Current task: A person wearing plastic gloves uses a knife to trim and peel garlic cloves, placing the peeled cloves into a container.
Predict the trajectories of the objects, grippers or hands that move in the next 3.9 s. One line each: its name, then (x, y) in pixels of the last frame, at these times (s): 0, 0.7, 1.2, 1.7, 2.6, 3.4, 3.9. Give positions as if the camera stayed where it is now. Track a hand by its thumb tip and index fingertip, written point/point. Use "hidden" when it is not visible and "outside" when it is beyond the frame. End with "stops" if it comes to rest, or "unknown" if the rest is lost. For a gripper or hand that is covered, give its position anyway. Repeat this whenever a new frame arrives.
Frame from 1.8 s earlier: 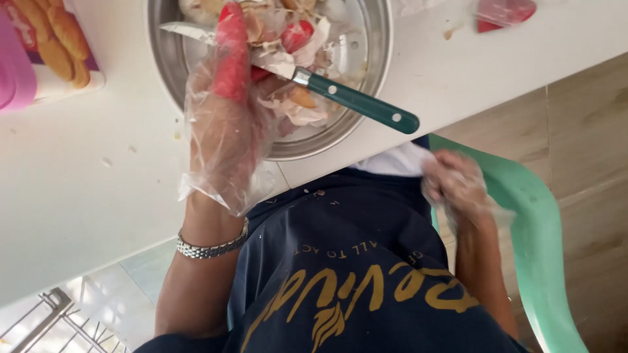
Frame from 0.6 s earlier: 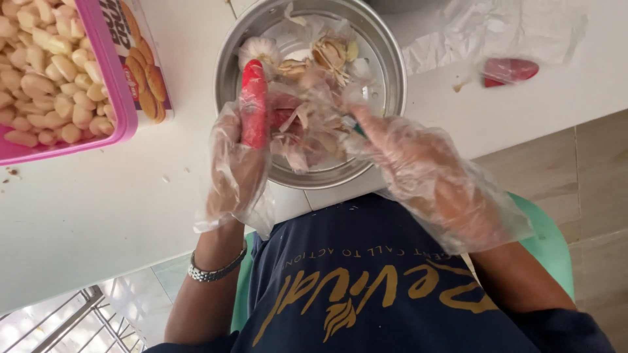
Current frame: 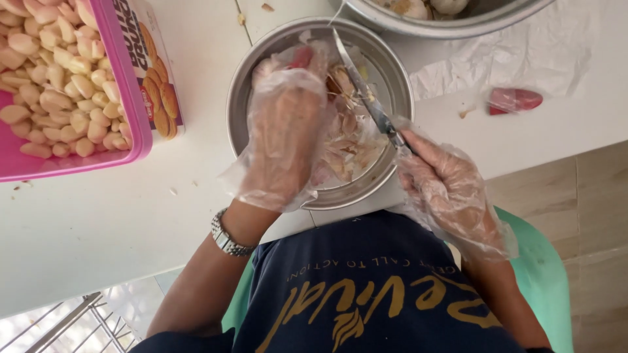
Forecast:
green-handled knife: (383, 122) (388, 136) (395, 142) (389, 151) (381, 156) (367, 146) (360, 149)
partly opened garlic bulb: (342, 80) (346, 99) (346, 88) (331, 103) (317, 109) (330, 109) (330, 109)
left hand: (305, 93)/(312, 70) (311, 92)/(322, 86) (337, 81)/(329, 75) (319, 99)/(325, 78) (311, 105)/(304, 81) (312, 129)/(311, 130) (291, 143)/(283, 153)
right hand: (406, 164)/(401, 127) (405, 172)/(401, 135) (414, 181)/(410, 143) (415, 199)/(408, 162) (408, 201)/(402, 157) (403, 178)/(379, 136) (399, 170)/(390, 169)

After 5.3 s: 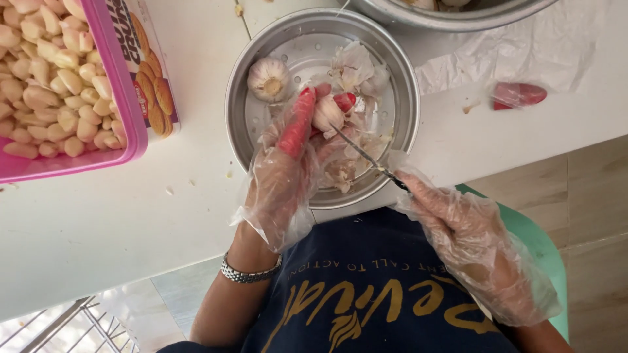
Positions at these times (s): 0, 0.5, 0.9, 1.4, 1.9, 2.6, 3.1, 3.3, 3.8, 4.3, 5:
green-handled knife: (383, 171) (378, 164) (380, 162) (382, 158) (381, 166) (385, 165) (405, 143) (412, 127) (392, 148) (384, 138) (369, 139)
partly opened garlic bulb: (329, 113) (323, 108) (325, 105) (333, 106) (331, 108) (318, 97) (339, 114) (342, 109) (352, 76) stops
single garlic clove: hidden hidden hidden hidden hidden hidden hidden hidden (332, 127) (340, 134) (339, 116)
left hand: (307, 99)/(331, 88) (311, 107)/(320, 83) (324, 113)/(318, 84) (337, 113)/(335, 81) (318, 105)/(327, 86) (334, 103)/(332, 87) (334, 125)/(347, 101) (331, 118)/(339, 108) (326, 127)/(329, 96) (319, 134)/(330, 117) (330, 123)/(343, 104)
right hand: (418, 207)/(410, 178) (410, 199)/(396, 174) (430, 196)/(395, 172) (426, 194)/(404, 165) (424, 204)/(403, 177) (443, 196)/(398, 173) (455, 170)/(423, 141) (465, 159)/(432, 130) (427, 188)/(415, 153) (403, 152)/(389, 115) (370, 158)/(373, 111)

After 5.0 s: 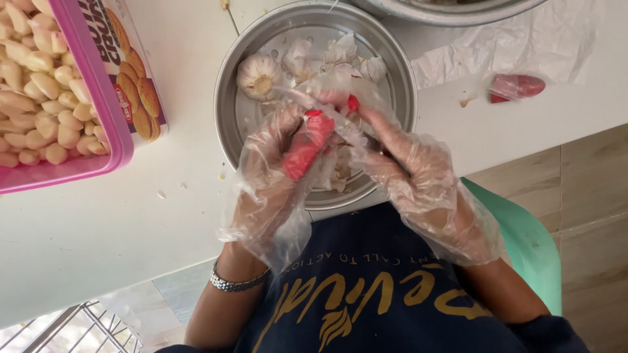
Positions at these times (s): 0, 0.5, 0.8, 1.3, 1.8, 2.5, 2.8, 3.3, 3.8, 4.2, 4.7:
green-handled knife: (365, 141) (353, 155) (352, 153) (354, 139) (372, 153) (373, 127) (374, 123) (388, 120) (367, 162) (364, 158) (348, 166)
single garlic clove: (334, 120) (344, 130) (347, 134) (352, 139) (342, 159) (344, 131) (350, 128) (346, 149) (348, 145) (351, 149) (333, 138)
left hand: (325, 128)/(337, 107) (317, 137)/(338, 120) (322, 142)/(344, 136) (332, 145)/(343, 118) (332, 165)/(325, 132) (340, 160)/(329, 139) (344, 168)/(338, 126) (304, 158)/(334, 142) (301, 174)/(341, 143) (330, 171)/(337, 136) (294, 146)/(313, 109)
right hand: (367, 160)/(369, 112) (360, 172)/(353, 113) (356, 170)/(349, 120) (354, 168)/(356, 126) (388, 173)/(374, 169) (384, 153)/(365, 117) (386, 156)/(378, 109) (397, 136)/(374, 102) (380, 182)/(358, 138) (377, 181)/(354, 137) (363, 196)/(344, 156)

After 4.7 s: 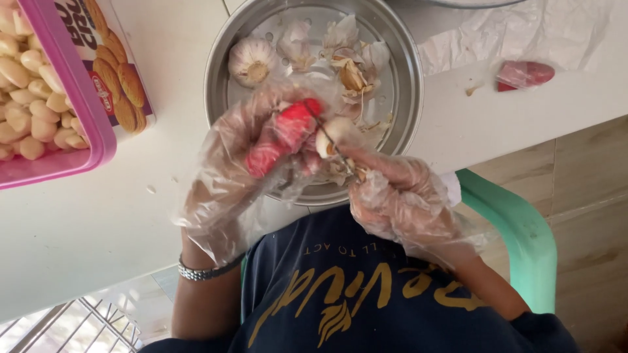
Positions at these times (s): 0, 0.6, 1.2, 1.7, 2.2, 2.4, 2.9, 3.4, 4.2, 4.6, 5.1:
green-handled knife: (349, 165) (394, 121) (383, 141) (383, 160) (369, 151) (399, 139) (351, 161) (356, 193) (350, 180) (346, 168) (364, 170)
single garlic clove: (333, 135) (315, 126) (329, 136) (330, 132) (327, 121) (284, 121) (319, 119) (337, 147) (339, 151) (334, 144) (337, 137)
left hand: (291, 145)/(311, 103) (283, 167)/(331, 110) (301, 160)/(333, 112) (300, 154)/(331, 103) (308, 123)/(322, 100) (259, 131)/(278, 100) (297, 134)/(317, 110) (302, 193)/(323, 165) (303, 208)/(329, 140) (316, 174)/(326, 142) (314, 163)/(333, 132)
right hand: (365, 197)/(345, 153) (402, 148)/(385, 133) (384, 187)/(388, 119) (389, 187)/(384, 123) (374, 190)/(368, 119) (406, 162)/(384, 102) (365, 189)/(361, 126) (365, 204)/(364, 135) (361, 194)/(352, 132) (352, 184)/(343, 137) (368, 189)/(366, 135)

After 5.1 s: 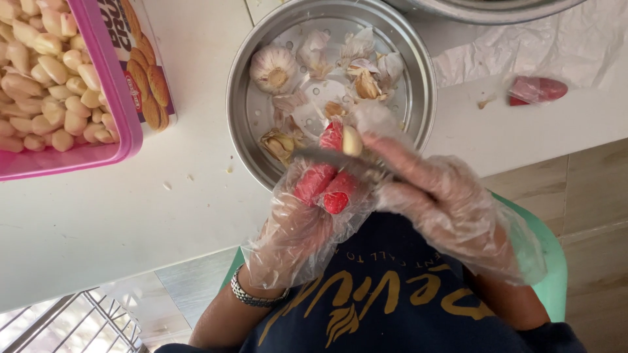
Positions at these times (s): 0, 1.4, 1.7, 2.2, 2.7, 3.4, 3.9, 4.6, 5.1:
green-handled knife: (378, 173) (386, 190) (381, 188) (384, 175) (383, 175) (384, 188) (394, 173) (388, 192) (385, 177)
single garlic clove: (351, 141) (364, 161) (369, 166) (365, 168) (369, 171) (371, 165) (379, 172) (371, 168) (371, 175)
left hand: (329, 165)/(348, 137) (326, 197)/(355, 165) (339, 186)/(368, 140) (341, 183)/(331, 187) (350, 182)/(349, 189) (336, 183)/(350, 137) (355, 179)/(366, 197) (360, 178)/(368, 155) (355, 171)/(350, 198)
right hand: (380, 192)/(383, 138) (405, 206)/(409, 163) (402, 202)/(400, 157) (406, 196)/(392, 157) (403, 203)/(391, 163) (399, 204)/(399, 160) (421, 184)/(387, 155) (405, 202)/(400, 161) (403, 195)/(395, 168)

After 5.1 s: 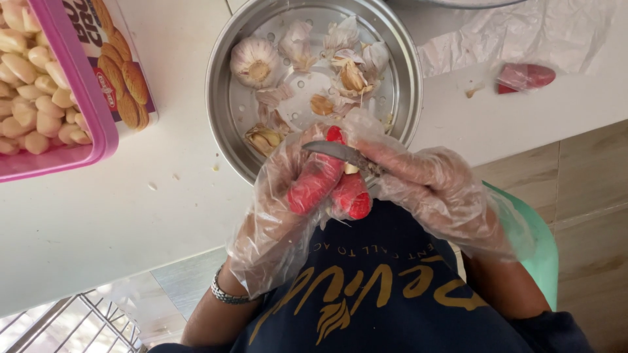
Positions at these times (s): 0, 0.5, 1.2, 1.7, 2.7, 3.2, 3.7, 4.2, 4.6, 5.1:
green-handled knife: (371, 167) (401, 152) (408, 179) (394, 183) (356, 184) (363, 171) (373, 166) (419, 146) (369, 197) (365, 185)
single garlic clove: (351, 164) (353, 167) (359, 175) (361, 167) (347, 144) (349, 141) (352, 156) (343, 172) (353, 168) (345, 175)
left hand: (333, 161)/(332, 189) (341, 186)/(356, 144) (333, 177)/(353, 156) (346, 174)/(349, 151) (312, 167)/(322, 143) (307, 157)/(321, 122) (332, 162)/(327, 154) (310, 177)/(338, 149) (307, 182)/(347, 168) (326, 173)/(333, 150)
right hand: (390, 185)/(380, 157) (423, 156)/(373, 137) (418, 202)/(394, 142) (401, 203)/(380, 147) (368, 198)/(362, 144) (369, 188)/(362, 141) (379, 192)/(371, 150) (411, 175)/(423, 125) (380, 203)/(367, 163) (374, 207)/(364, 173)

